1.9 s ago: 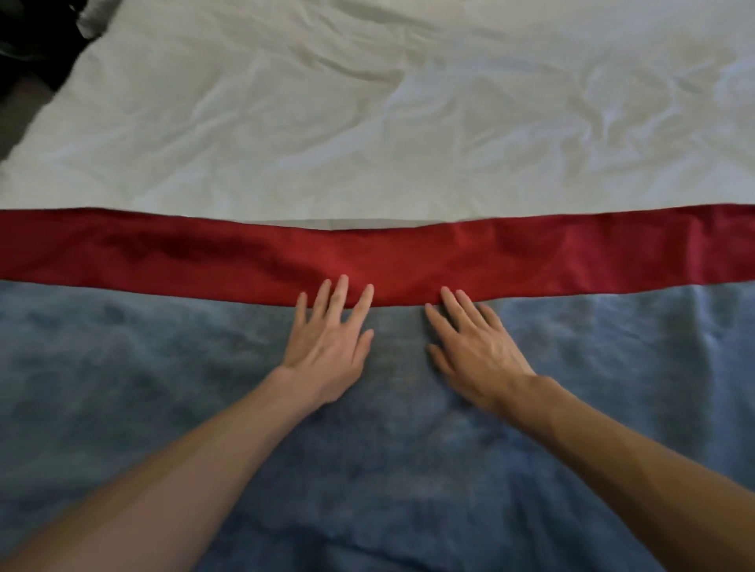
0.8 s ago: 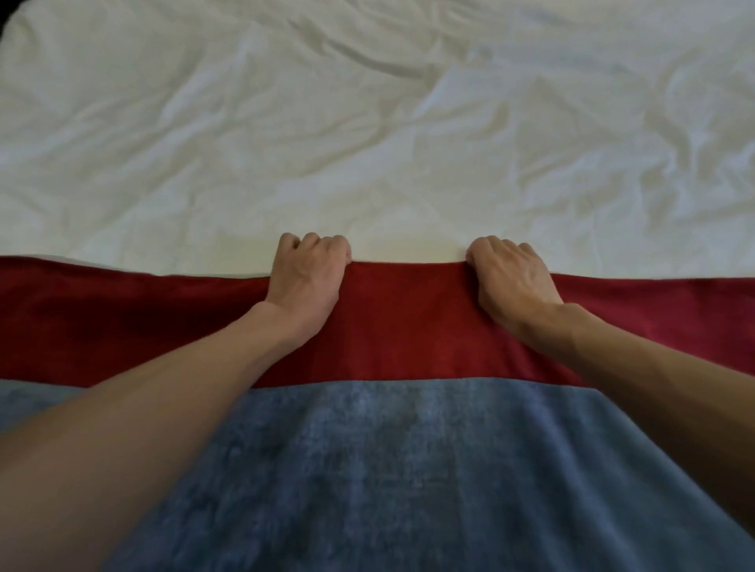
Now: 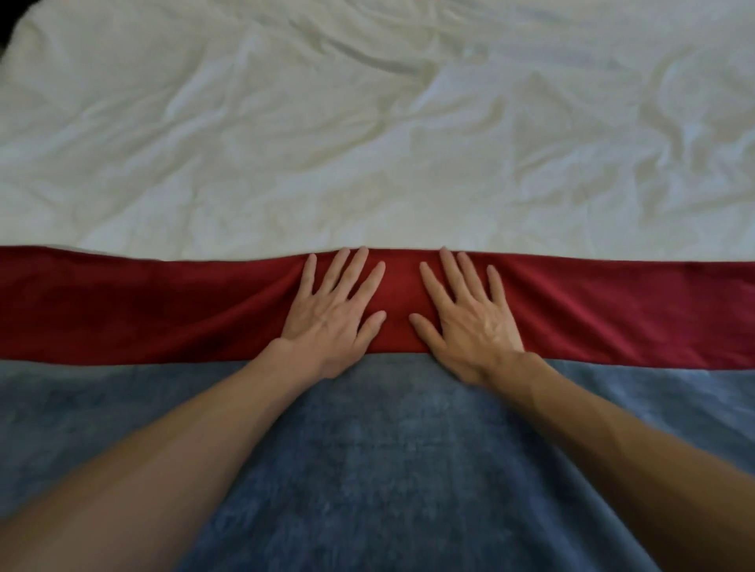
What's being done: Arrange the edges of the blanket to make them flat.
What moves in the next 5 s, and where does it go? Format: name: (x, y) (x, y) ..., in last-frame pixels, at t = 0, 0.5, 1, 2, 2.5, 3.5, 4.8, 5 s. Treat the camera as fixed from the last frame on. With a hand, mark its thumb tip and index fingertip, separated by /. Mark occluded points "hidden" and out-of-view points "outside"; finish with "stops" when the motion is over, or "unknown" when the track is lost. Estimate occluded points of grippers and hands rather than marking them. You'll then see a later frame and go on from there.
blue-gray blanket with red stripe: (401, 419) (390, 423) (389, 390) (389, 390) (389, 390) (314, 424) (246, 381) (178, 423)
left hand: (381, 308)/(377, 258) (339, 446)/(338, 379) outside outside outside (36, 285)/(62, 248) (44, 305)/(58, 253) outside
right hand: (413, 312)/(426, 261) (381, 443)/(401, 380) outside outside outside/(34, 528) (135, 270)/(141, 246) (70, 315)/(107, 266) (1, 374)/(46, 320)

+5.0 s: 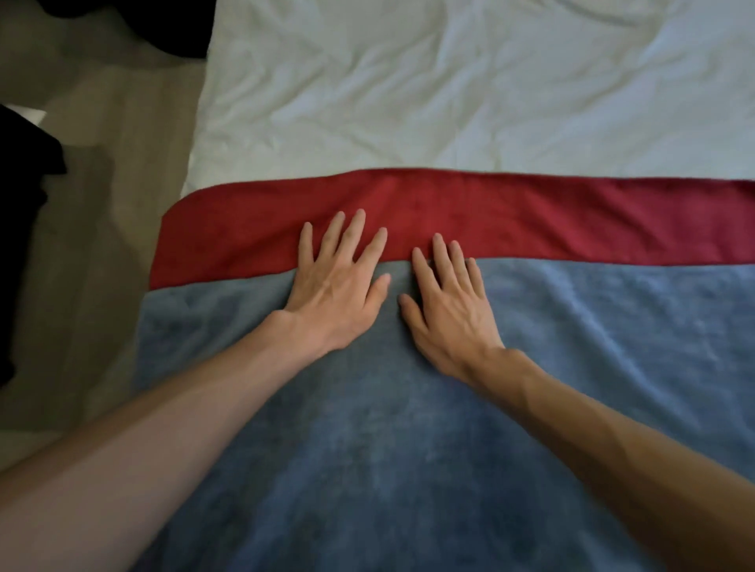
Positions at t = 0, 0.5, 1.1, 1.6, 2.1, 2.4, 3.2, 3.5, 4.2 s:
blue-gray blanket with red stripe: (554, 330) (479, 388) (459, 470) (485, 409) (509, 370) (506, 362) (506, 362) (490, 326) (474, 361)
left hand: (384, 274)/(380, 224) (276, 436)/(284, 369) outside/(240, 525) outside outside (161, 456)/(177, 385) (178, 270)/(185, 228) (185, 224)/(210, 191) (207, 182)/(220, 157)
right hand: (403, 296)/(419, 249) (307, 432)/(331, 371) outside/(281, 547) outside outside (198, 520)/(217, 467) (214, 294)/(226, 275) (235, 225)/(238, 210) (241, 196)/(254, 169)

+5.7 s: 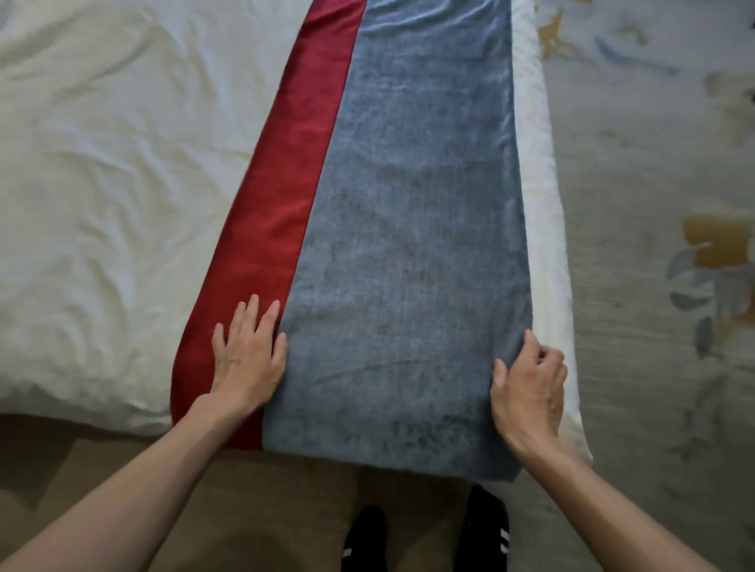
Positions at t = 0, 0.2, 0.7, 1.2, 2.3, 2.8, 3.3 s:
blue-gray blanket with red stripe: (389, 206) (388, 207) (390, 208) (391, 213) (382, 254) (383, 232) (383, 232)
left hand: (280, 334)/(272, 301) (240, 346)/(239, 319) (185, 366)/(197, 354) (184, 384)/(194, 371) (174, 455)/(180, 449) (293, 373)/(287, 325) (290, 367)/(285, 320)
right hand: (499, 363)/(533, 335) (506, 384)/(534, 366) (516, 411)/(514, 396) (516, 432)/(515, 418) (492, 521)/(499, 504) (428, 389)/(453, 346) (425, 382)/(451, 339)

